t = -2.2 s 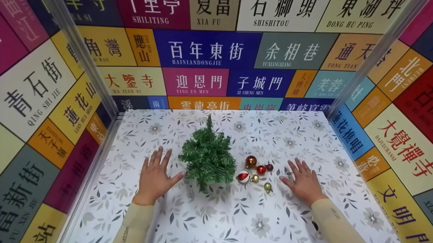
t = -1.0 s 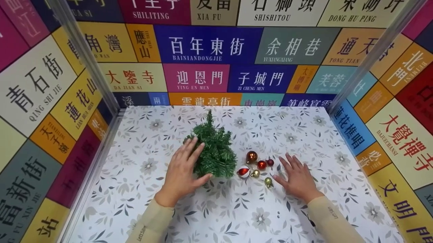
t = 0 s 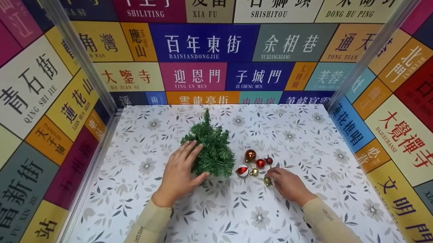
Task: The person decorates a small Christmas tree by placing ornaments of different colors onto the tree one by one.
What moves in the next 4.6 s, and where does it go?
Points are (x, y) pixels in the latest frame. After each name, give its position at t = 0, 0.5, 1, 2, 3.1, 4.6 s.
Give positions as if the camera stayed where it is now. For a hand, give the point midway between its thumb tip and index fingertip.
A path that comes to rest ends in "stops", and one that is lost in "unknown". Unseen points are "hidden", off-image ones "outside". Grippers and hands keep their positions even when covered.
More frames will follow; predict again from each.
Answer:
small gold ball ornament: (267, 181) (267, 181) (266, 181) (253, 176) (228, 176) (220, 174)
right hand: (273, 176) (269, 177) (269, 176) (256, 173) (232, 172) (224, 171)

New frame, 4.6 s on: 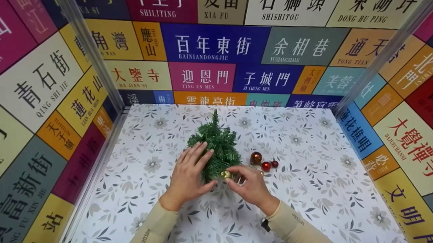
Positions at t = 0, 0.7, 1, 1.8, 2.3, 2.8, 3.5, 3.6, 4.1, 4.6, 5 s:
small gold ball ornament: (227, 175) (225, 177) (224, 178) (223, 184) (224, 186) (219, 186) (217, 185) stops
left hand: (219, 163) (220, 171) (219, 170) (216, 178) stops
right hand: (231, 172) (229, 174) (228, 175) (227, 181) (228, 183) (224, 180) (220, 179) (220, 179) (221, 180) (220, 179) (224, 181)

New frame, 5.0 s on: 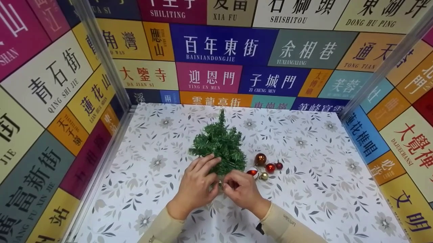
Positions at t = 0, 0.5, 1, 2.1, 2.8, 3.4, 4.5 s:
left hand: (219, 177) (216, 176) (216, 173) (216, 167) (216, 165) (218, 167) (220, 164)
right hand: (229, 180) (229, 180) (228, 177) (227, 170) (227, 168) (229, 170) (231, 167)

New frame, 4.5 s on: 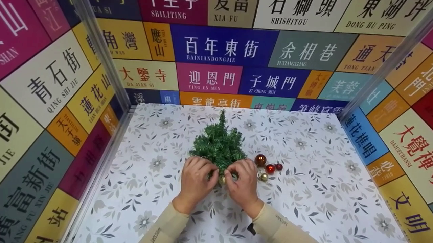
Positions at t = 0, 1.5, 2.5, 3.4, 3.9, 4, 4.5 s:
right hand: (232, 168) (232, 170) (236, 171) (276, 173) (269, 171) (268, 172) (267, 175)

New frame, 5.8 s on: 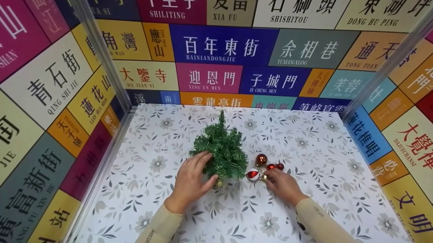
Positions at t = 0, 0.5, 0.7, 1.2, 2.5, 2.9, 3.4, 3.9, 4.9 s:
left hand: (219, 161) (215, 161) (213, 160) (211, 159) stops

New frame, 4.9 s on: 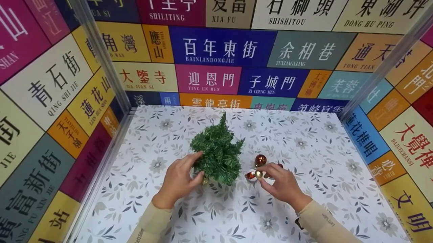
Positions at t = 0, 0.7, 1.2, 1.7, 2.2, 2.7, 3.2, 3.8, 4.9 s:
small gold ball ornament: (258, 174) (246, 178) (241, 179) (237, 180) (234, 182) (235, 184) (227, 192) hidden (230, 189)
left hand: (207, 159) (208, 158) (210, 160) (224, 172) (231, 179) (225, 177) (225, 178) stops
right hand: (262, 171) (250, 175) (246, 176) (242, 177) (240, 179) (240, 181) (239, 187) stops

